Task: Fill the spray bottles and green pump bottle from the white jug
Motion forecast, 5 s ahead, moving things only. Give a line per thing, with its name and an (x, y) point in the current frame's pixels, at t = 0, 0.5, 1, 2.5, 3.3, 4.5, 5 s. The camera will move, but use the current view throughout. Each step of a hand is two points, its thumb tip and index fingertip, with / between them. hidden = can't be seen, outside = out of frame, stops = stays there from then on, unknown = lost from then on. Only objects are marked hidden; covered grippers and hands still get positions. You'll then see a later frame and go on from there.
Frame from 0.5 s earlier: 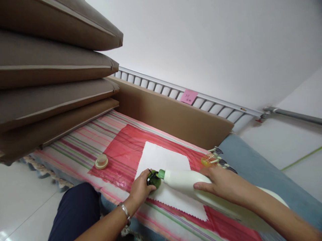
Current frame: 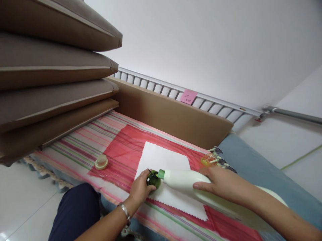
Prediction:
white plastic jug with green spout: (211, 193) (211, 193) (211, 193) (212, 195) hidden (175, 153) (175, 153)
left hand: (153, 187)/(153, 170) (153, 187)/(153, 171) (153, 187)/(153, 171) (152, 187)/(153, 170) (150, 186)/(149, 170) (151, 183)/(151, 169) (156, 154)/(152, 147)

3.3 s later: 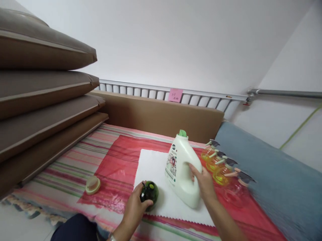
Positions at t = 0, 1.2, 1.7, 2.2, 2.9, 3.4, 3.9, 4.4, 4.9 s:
black pump head: hidden hidden (136, 160) (152, 165) (151, 179) (151, 178) (153, 180) stops
left hand: (149, 202)/(146, 182) (149, 198)/(147, 181) (145, 166)/(141, 158) (161, 170)/(159, 164) (154, 187)/(150, 176) (154, 186)/(151, 176) (152, 186)/(150, 175) (153, 189)/(152, 175) (152, 189)/(152, 177)

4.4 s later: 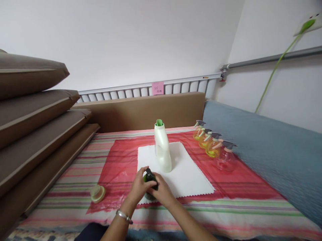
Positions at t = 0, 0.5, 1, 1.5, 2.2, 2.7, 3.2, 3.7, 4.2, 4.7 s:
left hand: (152, 180)/(149, 168) (151, 180)/(149, 170) (152, 180)/(150, 171) (150, 180)/(150, 172) (151, 188)/(148, 174) stops
right hand: (148, 188)/(149, 174) (148, 188)/(150, 174) (148, 189)/(150, 174) (149, 189)/(150, 173) (150, 180)/(149, 174) (150, 181)/(150, 173) (149, 181)/(149, 173) stops

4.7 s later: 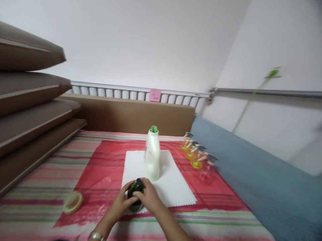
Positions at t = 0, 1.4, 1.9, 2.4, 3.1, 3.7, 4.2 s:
dark green round bottle: (135, 197) hidden (221, 189) stops
black pump head: (139, 183) hidden (228, 176) stops
left hand: (137, 196)/(136, 181) (140, 218)/(140, 202) (128, 226)/(129, 211) (125, 178)/(125, 167) (113, 156)/(107, 146) (104, 152)/(97, 139) (110, 156)/(104, 142)

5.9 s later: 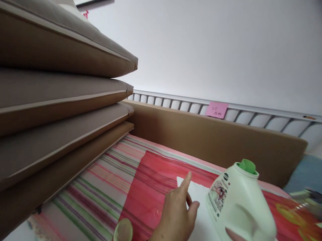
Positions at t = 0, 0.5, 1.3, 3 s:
left hand: (195, 205)/(189, 174) (202, 211)/(195, 178) (183, 190)/(170, 163) (185, 202)/(176, 179)

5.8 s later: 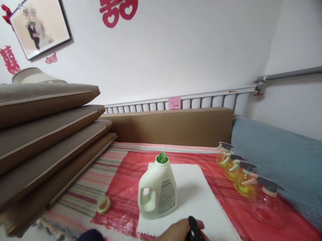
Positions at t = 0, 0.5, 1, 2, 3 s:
black pump head: hidden (176, 221) (178, 221) (166, 217) (162, 212)

